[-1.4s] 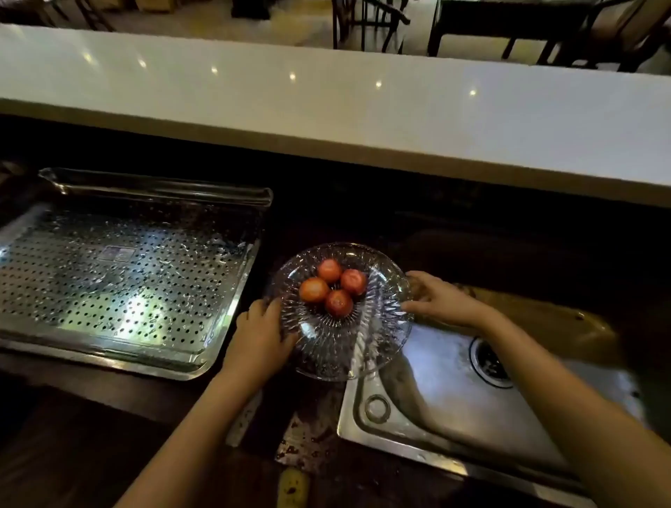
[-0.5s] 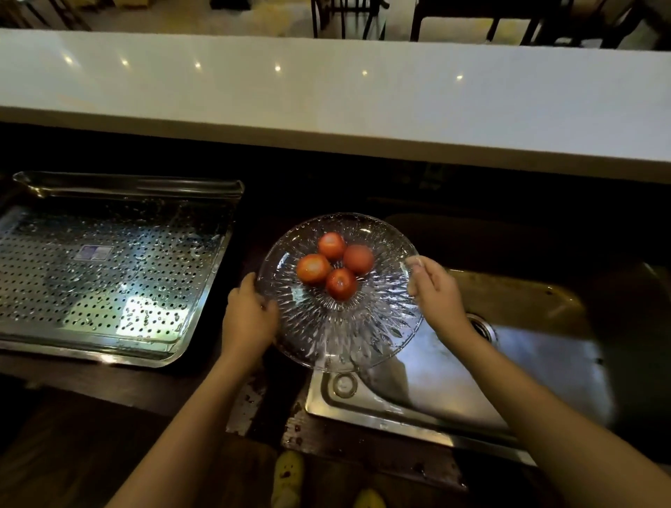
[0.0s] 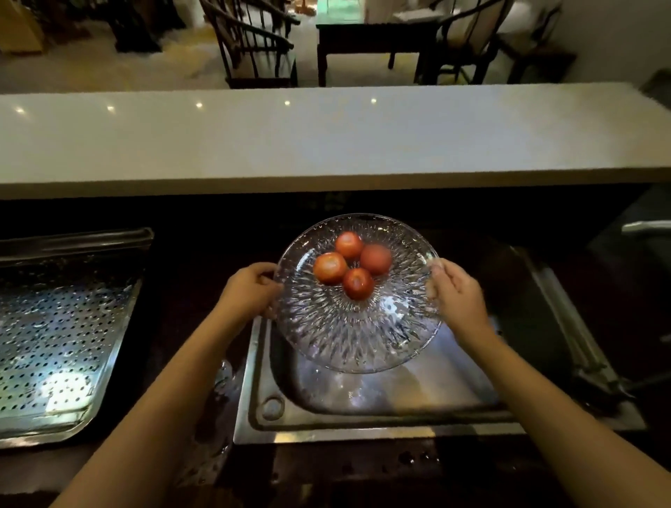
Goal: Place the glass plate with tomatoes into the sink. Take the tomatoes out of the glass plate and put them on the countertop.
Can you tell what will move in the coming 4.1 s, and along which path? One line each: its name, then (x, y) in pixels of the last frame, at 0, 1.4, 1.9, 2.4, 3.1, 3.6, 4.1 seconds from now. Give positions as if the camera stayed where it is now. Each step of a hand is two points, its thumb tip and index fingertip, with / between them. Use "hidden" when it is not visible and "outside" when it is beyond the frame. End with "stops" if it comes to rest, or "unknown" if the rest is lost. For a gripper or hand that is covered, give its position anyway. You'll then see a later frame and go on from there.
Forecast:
cut-glass plate: (359, 292) (375, 340) stops
large orange-red tomato: (330, 268) (359, 332) (360, 330) (360, 330) (367, 164) (371, 155) (370, 155)
red tomato: (375, 259) (386, 330) (385, 327) (389, 326) (429, 154) (417, 155) (412, 154)
red tomato: (349, 245) (373, 307) stops
red tomato: (359, 284) (379, 336) stops
left hand: (281, 288)/(284, 274) (323, 339)/(323, 333) (360, 339)/(358, 313) (365, 339)/(360, 316) (391, 165)/(371, 135) (392, 154)/(374, 126) (376, 161)/(355, 127)
right hand: (434, 267)/(421, 266) (422, 331)/(428, 337) (393, 335)/(389, 310) (388, 333)/(388, 313) (414, 164)/(432, 132) (409, 160)/(424, 139) (437, 170)/(452, 139)

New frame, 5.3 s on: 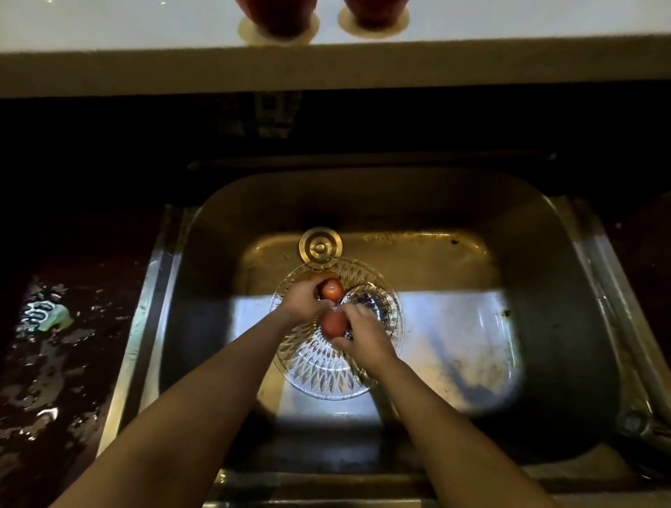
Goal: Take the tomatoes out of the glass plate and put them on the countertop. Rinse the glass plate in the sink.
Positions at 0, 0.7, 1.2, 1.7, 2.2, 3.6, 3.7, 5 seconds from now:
cut-glass plate: (335, 329) (335, 329) (335, 329) (335, 329) (335, 329) (334, 329) (334, 329) (507, 284)
red tomato: (331, 290) (324, 269) outside outside outside outside stops
red tomato: (334, 324) (374, 270) outside outside outside outside stops
left hand: (329, 307)/(332, 274) (329, 288)/(331, 248) outside outside outside (286, 331)/(279, 312) (283, 329)/(280, 319) (393, 227)/(401, 203)
right hand: (332, 341)/(336, 312) (363, 294)/(376, 253) outside outside outside (386, 348)/(403, 335) (386, 346)/(405, 332) outside

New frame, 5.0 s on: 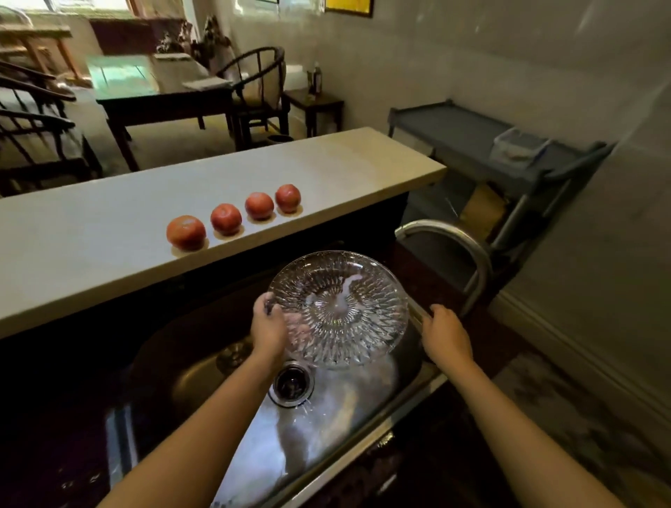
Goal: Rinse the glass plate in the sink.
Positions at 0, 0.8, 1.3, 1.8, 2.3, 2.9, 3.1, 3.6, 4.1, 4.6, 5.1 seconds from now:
cut-glass plate: (338, 308) (357, 300) (357, 295) (362, 295) (372, 289) (374, 295) (374, 293) (382, 289) (381, 278) (379, 268) (359, 292)
left hand: (276, 307)/(275, 295) (291, 304)/(288, 291) (293, 298)/(291, 284) (300, 298)/(295, 286) (398, 297)/(391, 271) (407, 305)/(402, 279) (400, 284)/(395, 259) (408, 303)/(406, 274) (383, 270)/(376, 248) (393, 297)/(390, 268) (294, 293)/(303, 296)
right hand: (428, 312)/(433, 307) (426, 324)/(414, 330) (426, 328)/(415, 328) (415, 287)/(406, 298) (424, 284)/(413, 287) (425, 283)/(412, 288) (425, 283)/(410, 290) (425, 272)/(411, 278) (428, 268)/(412, 275) (426, 260)/(411, 264) (402, 272)/(390, 281)

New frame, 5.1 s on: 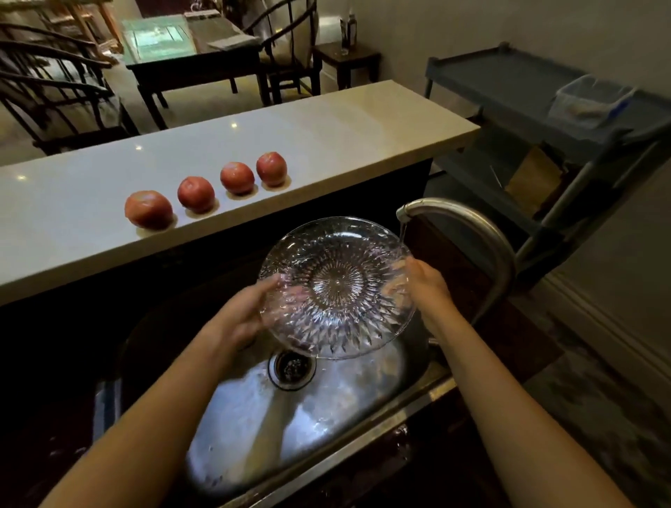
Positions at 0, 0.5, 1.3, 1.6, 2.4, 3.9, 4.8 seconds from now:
cut-glass plate: (338, 287) (324, 292) (338, 303) (329, 286) (342, 300) (306, 315) (229, 382)
left hand: (281, 278)/(292, 281) (275, 278)/(281, 265) (289, 291)/(289, 276) (260, 280)/(277, 274) (277, 311)/(295, 302) (293, 292)/(289, 278) (177, 407)/(182, 398)
right hand: (407, 258)/(392, 268) (385, 257)/(378, 275) (298, 284)/(300, 257) (282, 322)/(269, 294) (321, 283)/(328, 255) (321, 337)/(316, 350) (293, 357)/(283, 362)

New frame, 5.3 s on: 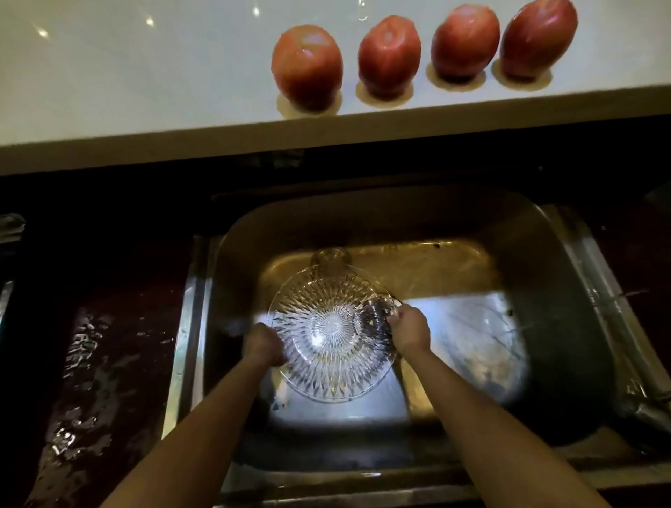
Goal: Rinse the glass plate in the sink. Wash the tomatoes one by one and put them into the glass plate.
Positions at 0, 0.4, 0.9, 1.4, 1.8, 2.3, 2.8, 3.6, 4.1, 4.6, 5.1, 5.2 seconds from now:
red tomato: (538, 37) (538, 37) (538, 37) (538, 37) (545, 35) (661, 241) outside outside outside outside hidden hidden
right hand: (394, 317)/(393, 322) (393, 323)/(396, 311) (420, 236)/(436, 213) (523, 36)/outside (514, 63)/(557, 3) (615, 261)/outside (641, 297)/outside outside outside outside outside/(660, 221) outside

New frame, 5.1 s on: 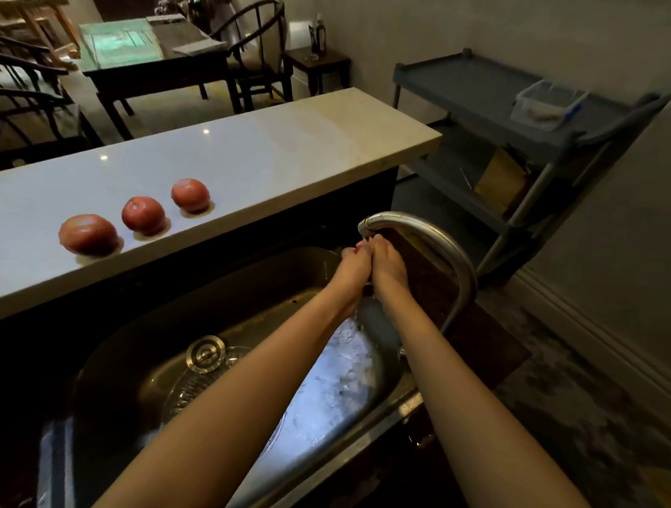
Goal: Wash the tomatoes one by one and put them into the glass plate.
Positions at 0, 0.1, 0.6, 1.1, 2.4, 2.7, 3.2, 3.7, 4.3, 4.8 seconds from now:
red tomato: hidden hidden hidden (359, 269) (286, 295) (262, 312) (213, 370) (215, 396) (196, 408) (196, 408)
left hand: (369, 241)/(374, 249) (354, 236)/(376, 248) (351, 232)/(379, 246) (348, 248)/(366, 263) (301, 304)/(284, 274) (257, 313)/(241, 289) (102, 295)/(44, 261) (105, 286)/(47, 264) (107, 296)/(49, 267) (106, 296)/(51, 264)
right hand: (370, 236)/(357, 243) (359, 241)/(349, 238) (360, 240)/(349, 243) (353, 281)/(358, 254) (290, 311)/(284, 279) (264, 328)/(259, 295) (216, 385)/(212, 357) (214, 418)/(215, 385) (176, 329)/(174, 306) (61, 242)/(67, 184)

